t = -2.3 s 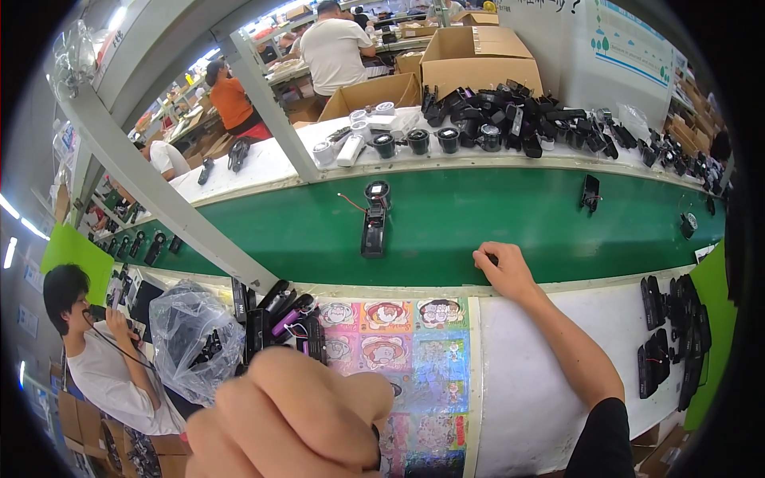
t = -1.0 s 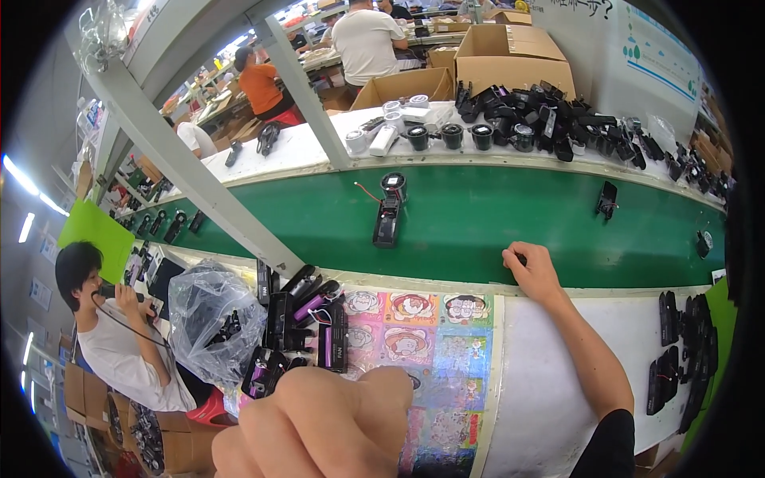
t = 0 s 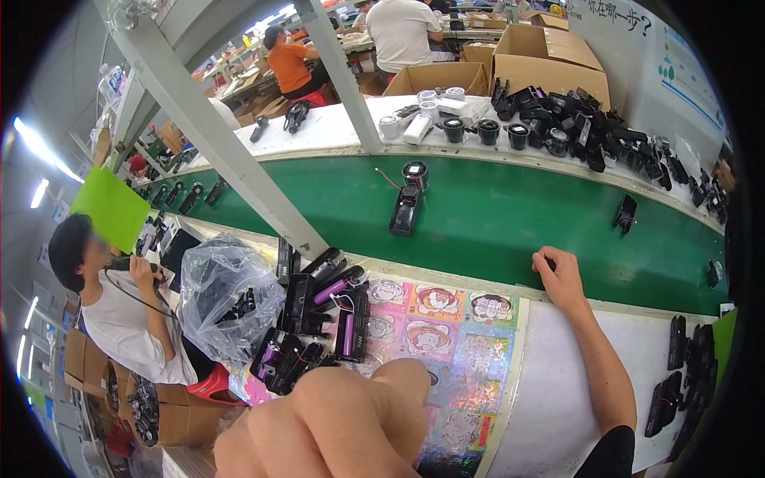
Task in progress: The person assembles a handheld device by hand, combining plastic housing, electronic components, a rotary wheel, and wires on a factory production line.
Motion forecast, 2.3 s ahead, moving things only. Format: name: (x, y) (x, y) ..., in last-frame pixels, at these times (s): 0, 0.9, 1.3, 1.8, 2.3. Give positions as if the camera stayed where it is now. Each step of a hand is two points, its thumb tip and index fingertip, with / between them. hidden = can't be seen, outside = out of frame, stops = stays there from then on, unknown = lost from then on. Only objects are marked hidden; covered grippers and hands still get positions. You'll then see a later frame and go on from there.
left hand: outside outside outside outside/(320, 474) outside/(393, 466)

